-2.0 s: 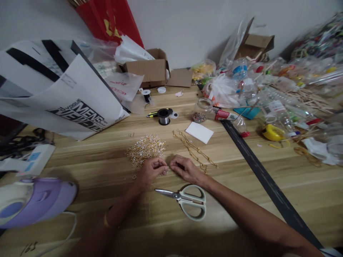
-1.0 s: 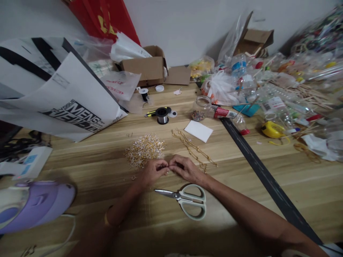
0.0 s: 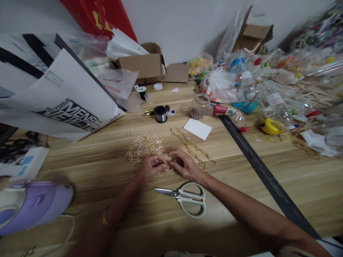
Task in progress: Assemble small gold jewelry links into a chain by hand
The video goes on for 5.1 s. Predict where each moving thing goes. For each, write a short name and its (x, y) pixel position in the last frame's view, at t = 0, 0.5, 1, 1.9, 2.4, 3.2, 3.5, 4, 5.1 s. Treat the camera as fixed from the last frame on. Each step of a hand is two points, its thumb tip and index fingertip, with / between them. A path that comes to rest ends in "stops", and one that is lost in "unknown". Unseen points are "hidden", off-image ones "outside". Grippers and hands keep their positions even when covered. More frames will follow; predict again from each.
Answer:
right hand: (171, 163)/(169, 157) (169, 165)/(167, 165) (169, 166)/(169, 168) (169, 166)/(169, 168) (170, 167)/(168, 168) (169, 167)/(170, 168) (170, 165)/(170, 168) (170, 167)/(169, 170) (167, 166)/(166, 163)

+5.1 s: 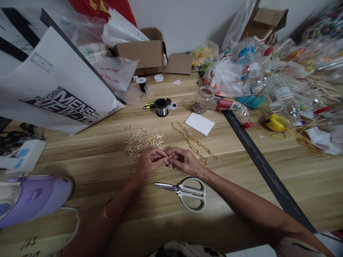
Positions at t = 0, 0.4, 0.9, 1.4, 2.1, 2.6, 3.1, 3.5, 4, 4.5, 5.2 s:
left hand: (169, 160)/(167, 158) (167, 158)/(165, 157) (168, 157)/(166, 157) (168, 157)/(167, 158) (168, 157)/(165, 158) (166, 155)/(164, 159) (165, 154)/(163, 158) (165, 153)/(161, 159) stops

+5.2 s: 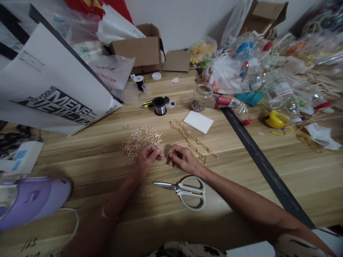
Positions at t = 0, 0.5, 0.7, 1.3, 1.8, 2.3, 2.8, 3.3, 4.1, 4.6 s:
left hand: (162, 150)/(160, 156) (165, 153)/(164, 158) (165, 153)/(164, 157) (166, 152)/(164, 157) (165, 153)/(164, 158) (167, 159)/(164, 158) stops
right hand: (169, 155)/(169, 158) (169, 153)/(170, 157) (170, 152)/(171, 156) (171, 152)/(172, 157) (171, 152)/(171, 156) (169, 159)/(168, 161) (170, 159)/(167, 155) (169, 160)/(162, 155) (168, 159)/(167, 161) (170, 158)/(169, 161)

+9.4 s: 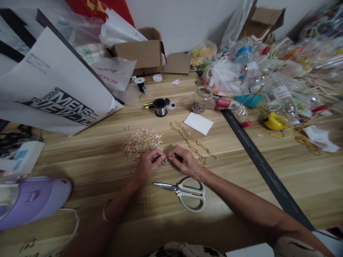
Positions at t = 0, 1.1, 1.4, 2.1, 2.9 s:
right hand: (170, 158)/(170, 160) (173, 153)/(175, 157) (173, 154)/(175, 157) (172, 152)/(171, 147) (166, 162)/(163, 154)

